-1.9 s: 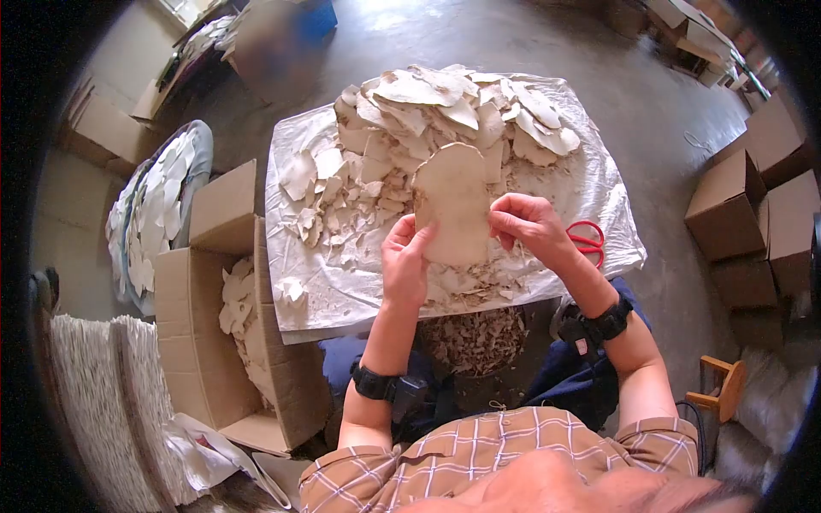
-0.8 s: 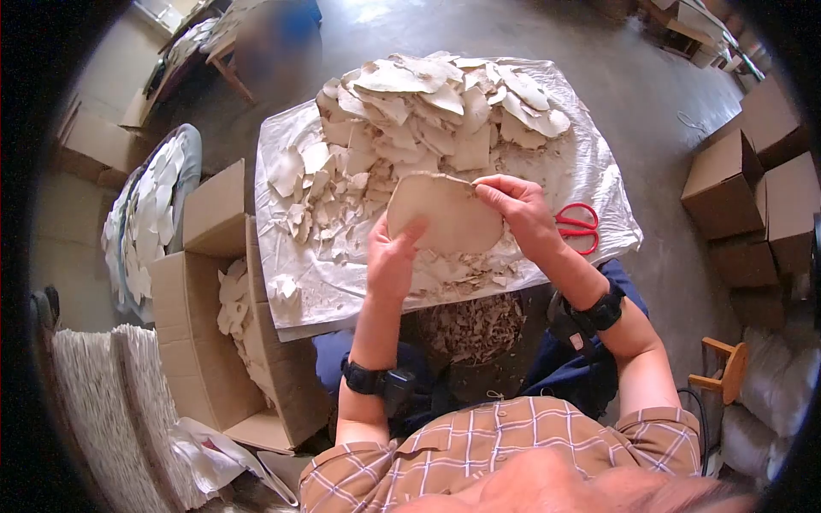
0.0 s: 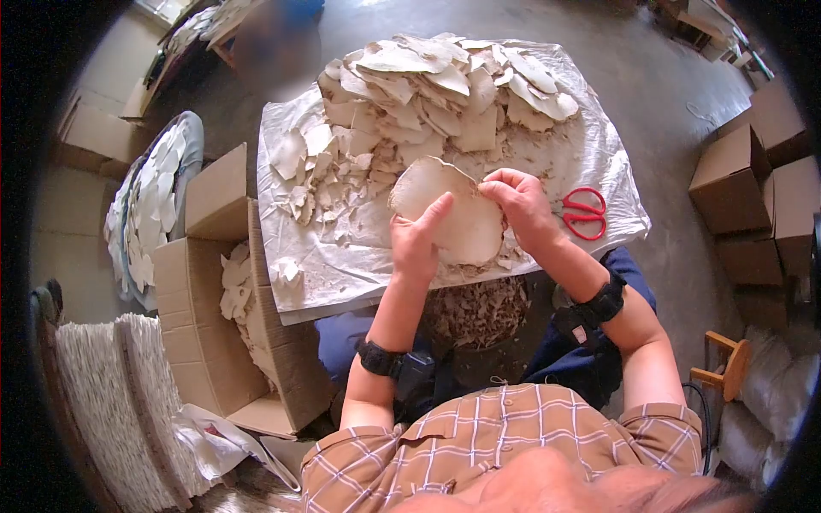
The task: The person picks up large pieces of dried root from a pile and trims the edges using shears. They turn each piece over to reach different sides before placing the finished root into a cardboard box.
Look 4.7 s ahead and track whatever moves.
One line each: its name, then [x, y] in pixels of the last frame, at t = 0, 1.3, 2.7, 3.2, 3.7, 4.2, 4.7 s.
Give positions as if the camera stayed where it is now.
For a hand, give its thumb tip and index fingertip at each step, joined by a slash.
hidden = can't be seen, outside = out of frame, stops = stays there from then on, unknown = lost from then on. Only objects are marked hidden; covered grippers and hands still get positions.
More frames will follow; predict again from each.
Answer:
red-handled shears: [573, 213] [521, 229] [492, 224] [494, 227] [505, 242] [513, 254] [510, 252]
large oval dried root slice: [448, 210] [377, 177] [372, 180] [384, 179] [399, 194] [414, 210] [417, 220]
left hand: [449, 197]/[442, 182] [396, 184]/[387, 172] [394, 187]/[387, 175] [392, 189]/[392, 176] [389, 206]/[384, 182] [404, 222]/[401, 193] [412, 229]/[411, 204]
right hand: [483, 187]/[481, 197] [496, 226]/[505, 192] [479, 245]/[487, 206] [481, 246]/[491, 222] [501, 261]/[497, 231] [508, 278]/[504, 247] [513, 269]/[505, 241]

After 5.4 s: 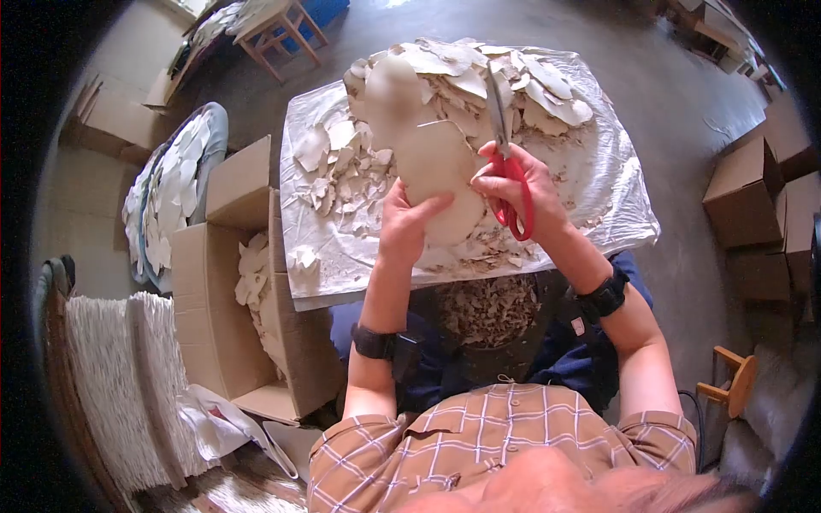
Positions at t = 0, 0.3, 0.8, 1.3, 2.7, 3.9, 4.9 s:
red-handled shears: [505, 164] [501, 173] [465, 203] [468, 208] [523, 197] [452, 208] [556, 188]
large oval dried root slice: [439, 180] [394, 178] [381, 178] [383, 180] [441, 215] [383, 179] [418, 59]
left hand: [448, 194]/[440, 169] [394, 180]/[391, 166] [385, 177]/[381, 165] [386, 178]/[382, 164] [425, 221]/[424, 212] [380, 184]/[391, 169] [326, 175]/[333, 167]
right hand: [481, 181]/[483, 158] [475, 175]/[485, 164] [447, 220]/[466, 185] [450, 222]/[469, 194] [512, 215]/[520, 181] [430, 219]/[450, 191] [550, 201]/[548, 192]

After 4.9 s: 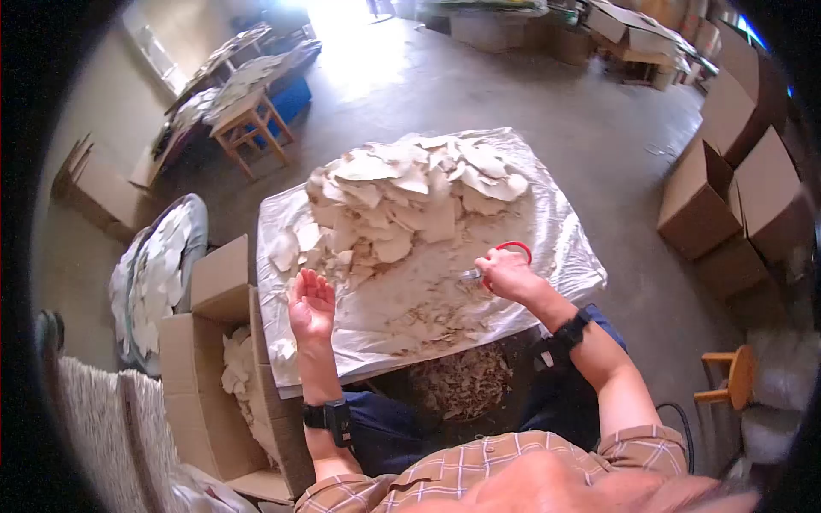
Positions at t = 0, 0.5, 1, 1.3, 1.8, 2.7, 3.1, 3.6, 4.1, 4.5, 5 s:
red-handled shears: [498, 263] [492, 285] stops
oblong dried root slice: hidden hidden [480, 184] [480, 184] [495, 161] [358, 291] [357, 294] [355, 291] stops
left hand: [297, 277]/[301, 270] [322, 280]/[327, 274] [318, 282]/[323, 279] [323, 278]/[326, 273] [356, 271]/[359, 266] [373, 292]/[373, 286] stops
right hand: [491, 276]/[489, 268] [499, 286]/[494, 275] [492, 218]/[499, 180] [483, 203]/[495, 162] [507, 175]/[506, 167] [511, 198]/[518, 198] [488, 188]/[489, 196] [487, 184]/[495, 187] [481, 184]/[488, 187] [482, 195]/[488, 195] [497, 187]/[496, 197]

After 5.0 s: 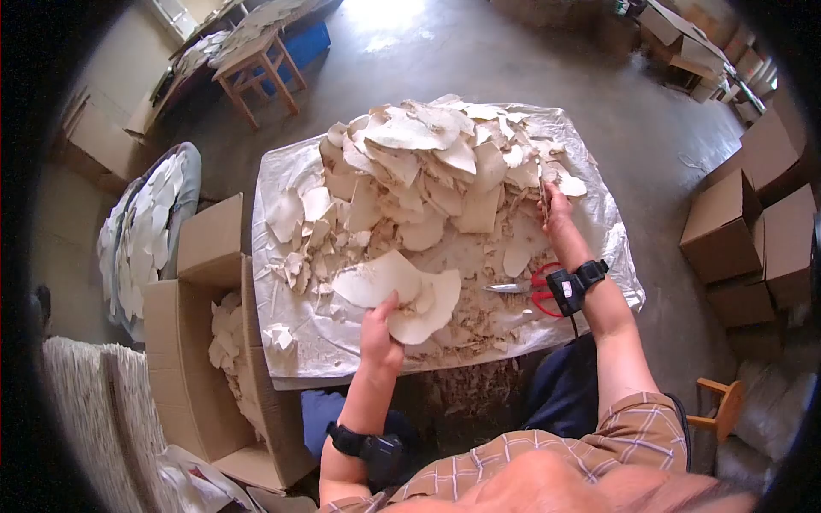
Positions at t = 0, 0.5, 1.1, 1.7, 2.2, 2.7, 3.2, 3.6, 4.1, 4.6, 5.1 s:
red-handled shears: [535, 289] [535, 289] [535, 289] [535, 289] [535, 289] [534, 288] [536, 298] [563, 269] [528, 280] [487, 321] [496, 326]
oblong dried root slice: [376, 281] [333, 264] [254, 309] [222, 340] [286, 293] [305, 276] [389, 280] [459, 314] [447, 296] [415, 308] [419, 309]
broad curved dried root slice: [430, 308] [386, 307] [254, 373] [202, 388] [291, 353] [360, 347] stops
bunch of dried root pieces: [544, 190] [588, 210] [467, 281] [341, 305] [372, 312] hidden hidden hidden hidden hidden hidden
left hand: [395, 292]/[395, 279] [345, 275]/[356, 258] [261, 310]/[274, 291] [229, 342]/[238, 322] [288, 299]/[292, 294] [295, 274]/[302, 269] [389, 279]/[379, 258] [447, 328]/[449, 304] [415, 307]/[429, 282] [413, 305]/[405, 286] [421, 315]/[412, 294]
right hand: [549, 177]/[545, 188] [609, 224]/[602, 227] [505, 300]/[496, 307] [359, 294]/[363, 293] [402, 292]/[408, 279] [554, 287]/[550, 270] [546, 304]/[538, 281] [537, 292]/[534, 266] [499, 285]/[508, 265] [471, 340]/[487, 302] [486, 346]/[496, 312]

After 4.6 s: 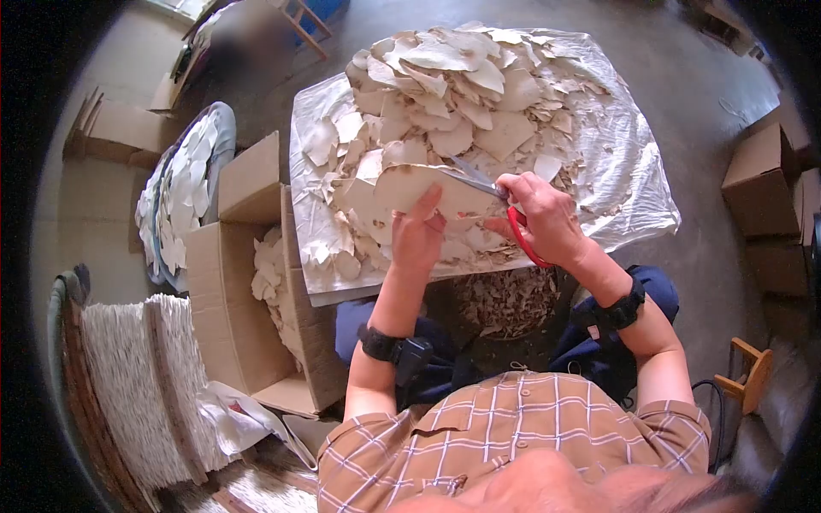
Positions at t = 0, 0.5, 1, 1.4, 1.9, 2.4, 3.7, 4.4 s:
red-handled shears: [508, 205] [518, 212] [528, 214] [514, 207] [518, 214] [513, 226] stops
oblong dried root slice: [436, 191] [443, 197] [446, 192] [453, 203] [455, 206] [454, 217] [453, 217] [444, 213]
left hand: [434, 187]/[427, 172] [444, 201]/[435, 183] [447, 189]/[440, 176] [466, 204]/[462, 199] [465, 207]/[463, 196] [463, 213]/[460, 204] [457, 215]/[456, 208] [450, 208]/[447, 200]
right hand: [493, 224]/[507, 185] [508, 232]/[517, 196] [504, 223]/[519, 196] [502, 230]/[515, 192] [506, 237]/[520, 201] [501, 245]/[514, 212] [504, 242]/[516, 206] [508, 247]/[519, 209]

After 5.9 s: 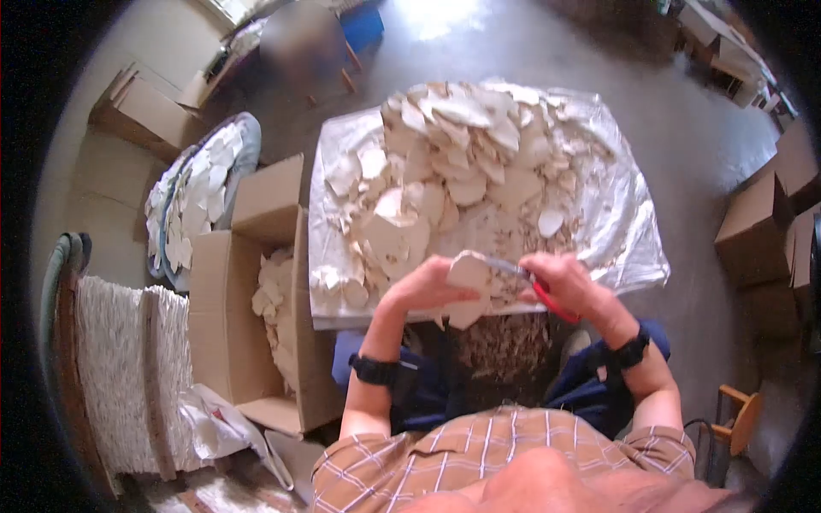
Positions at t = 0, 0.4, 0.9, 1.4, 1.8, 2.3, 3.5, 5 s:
red-handled shears: [529, 278] [531, 289] [523, 282] [523, 282] [533, 248] [539, 234] [596, 226] [530, 249]
oblong dried root slice: [467, 287] [463, 292] [459, 290] [464, 290] [467, 243] [475, 229] hidden hidden
broad curved dried root slice: [394, 241] [394, 241] [394, 241] [394, 241] [394, 241] [394, 241] [398, 241] [493, 264]
left hand: [474, 298]/[476, 280] [468, 301]/[472, 287] [465, 298]/[471, 283] [469, 296]/[472, 287] [465, 233]/[469, 233] [465, 225]/[469, 226] [386, 242]/[357, 224] [480, 246]/[479, 242]
right hand: [522, 297]/[528, 268] [515, 298]/[524, 277] [514, 295]/[520, 272] [511, 296]/[524, 282] [517, 260]/[518, 253] [519, 243]/[519, 230] [593, 231]/[601, 220] [516, 268]/[530, 231]

